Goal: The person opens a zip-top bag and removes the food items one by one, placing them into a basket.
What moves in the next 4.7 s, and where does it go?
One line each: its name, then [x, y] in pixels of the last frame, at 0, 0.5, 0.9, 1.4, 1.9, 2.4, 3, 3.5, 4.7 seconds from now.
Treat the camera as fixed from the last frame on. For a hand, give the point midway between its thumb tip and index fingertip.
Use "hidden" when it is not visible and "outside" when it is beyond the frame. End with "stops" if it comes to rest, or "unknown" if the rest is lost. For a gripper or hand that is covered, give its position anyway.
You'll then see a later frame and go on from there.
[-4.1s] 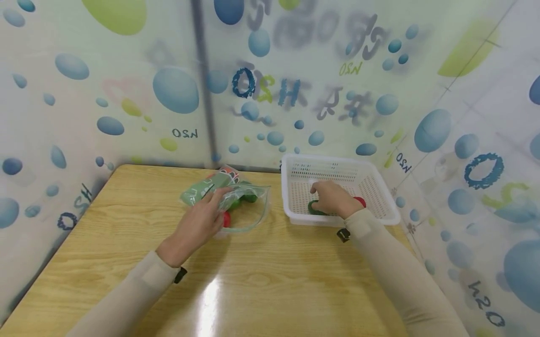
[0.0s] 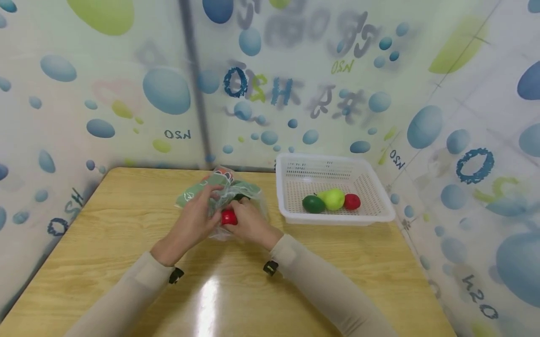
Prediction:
red apple with a pale end: [229, 217] [238, 211] [246, 204] [252, 196] [264, 186] [290, 180] [295, 194] [295, 200] hidden
right hand: [221, 217] [229, 211] [236, 203] [242, 197] [255, 186] [280, 178] [286, 193] [286, 201] [257, 188]

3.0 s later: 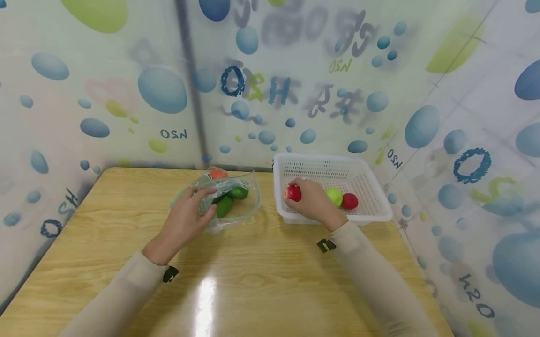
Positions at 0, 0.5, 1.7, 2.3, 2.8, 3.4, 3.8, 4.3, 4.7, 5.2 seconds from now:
red apple with a pale end: [293, 194] [292, 200] hidden [293, 206] stops
long green pepper: [224, 206] [224, 206] [224, 206] [224, 206] [224, 206] [220, 218] [222, 218] [220, 217] stops
right hand: [284, 193] [283, 201] [254, 188] [222, 210] [215, 218] [219, 223] [219, 226] [220, 227] [216, 222] [216, 217]

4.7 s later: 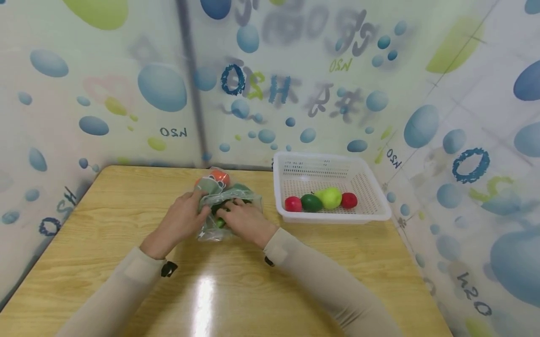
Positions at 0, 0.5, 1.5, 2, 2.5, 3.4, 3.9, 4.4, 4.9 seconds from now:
long green pepper: [219, 218] [219, 215] [226, 207] [228, 205] [235, 199] [261, 181] [273, 170] [282, 157] [302, 157]
right hand: [216, 221] [216, 216] [220, 210] [222, 210] [227, 205] [252, 185] [269, 171] [280, 158] [295, 158]

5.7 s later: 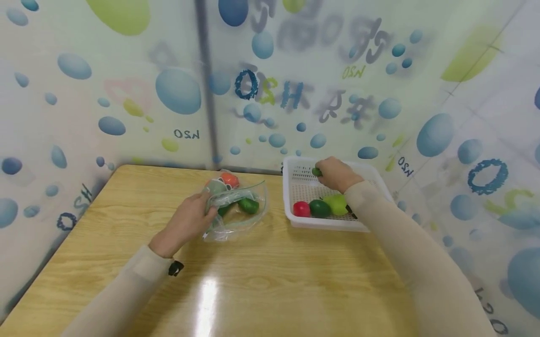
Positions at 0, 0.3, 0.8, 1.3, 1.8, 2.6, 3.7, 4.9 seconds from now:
long green pepper: [319, 171] [317, 184] [310, 184] stops
green avocado: [249, 206] [249, 206] [249, 206] [249, 206] [249, 206] [245, 198] [238, 204] [239, 213]
right hand: [315, 178] [314, 184] [300, 175] [273, 183] [239, 212] [240, 206] [235, 205] [229, 212]

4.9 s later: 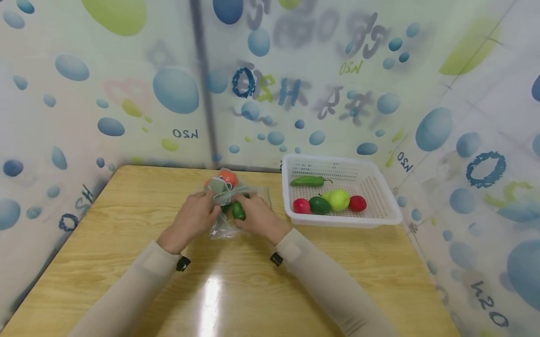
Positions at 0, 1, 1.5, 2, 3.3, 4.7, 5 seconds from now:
green avocado: [239, 211] [245, 208] [255, 198] [271, 184] [294, 179] [298, 188] [298, 188]
right hand: [229, 210] [231, 209] [242, 200] [258, 185] [289, 181] [284, 180] [274, 179]

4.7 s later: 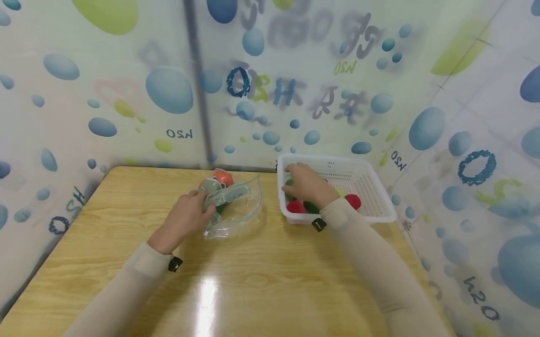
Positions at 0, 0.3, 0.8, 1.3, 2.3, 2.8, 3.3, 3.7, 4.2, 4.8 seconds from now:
yellow-green pear: hidden hidden hidden [218, 207] [224, 212] [228, 212] [230, 211] [236, 209] [239, 207] [243, 202]
left hand: [207, 201] [209, 200] [203, 199] [201, 199] [204, 215] [213, 199] [215, 202] [219, 205] [222, 198] [220, 196]
right hand: [279, 179] [269, 179] [233, 212] [230, 213] [222, 213] [222, 212] [226, 214] [231, 207] [238, 206] [242, 201]

